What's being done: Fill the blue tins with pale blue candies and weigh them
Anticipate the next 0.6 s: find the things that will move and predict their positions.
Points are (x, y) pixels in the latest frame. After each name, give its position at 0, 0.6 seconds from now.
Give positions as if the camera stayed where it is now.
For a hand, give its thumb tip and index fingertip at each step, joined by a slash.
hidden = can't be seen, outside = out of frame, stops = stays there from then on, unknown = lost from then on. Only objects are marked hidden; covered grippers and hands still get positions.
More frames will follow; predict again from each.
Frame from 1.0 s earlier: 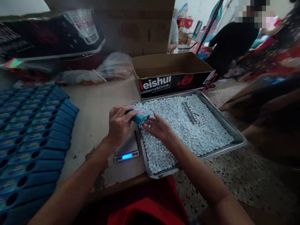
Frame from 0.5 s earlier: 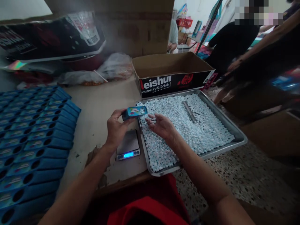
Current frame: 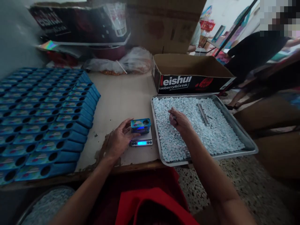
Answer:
left hand: (140, 131)/(133, 120) (105, 132)/(95, 119)
right hand: (171, 106)/(170, 112) (161, 115)/(159, 114)

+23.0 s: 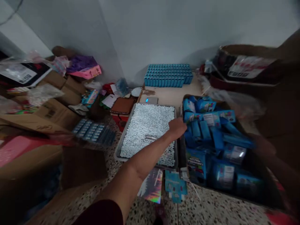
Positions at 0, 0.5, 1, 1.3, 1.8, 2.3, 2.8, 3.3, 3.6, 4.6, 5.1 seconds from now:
blue candy tin: hidden hidden hidden hidden hidden hidden hidden (169, 98) (159, 107) (152, 109) (152, 110)
long narrow metal scoop: (151, 137) (151, 137) (151, 137) (152, 136) (136, 154) (140, 139) (147, 125) (153, 112) (160, 108) (156, 121) (154, 103)
black Meishui cardboard box: (223, 147) (211, 140) stops
left hand: (188, 126)/(184, 123) (91, 176)/(98, 176) unknown

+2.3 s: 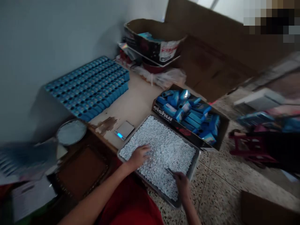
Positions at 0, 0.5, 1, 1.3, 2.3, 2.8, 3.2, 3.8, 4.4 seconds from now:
blue candy tin: hidden hidden (151, 117) (150, 132) (142, 139) (145, 141) (146, 140) (142, 141) (145, 140)
long narrow metal scoop: (172, 173) (158, 156) (164, 146) (166, 137) (161, 144) (159, 140) (158, 144) (158, 148) (181, 151)
left hand: (150, 157)/(153, 150) (169, 118)/(172, 110) (151, 120)/(152, 115) (149, 133)/(152, 129) (139, 142)/(143, 137) (142, 143)/(147, 139) (145, 143)/(146, 137) (139, 143)/(144, 140) (143, 145)/(145, 139)
right hand: (174, 175)/(173, 176) (163, 161)/(162, 162) (169, 152)/(168, 154) (172, 142)/(169, 143) (166, 148)/(165, 149) (167, 145)/(163, 145) unknown

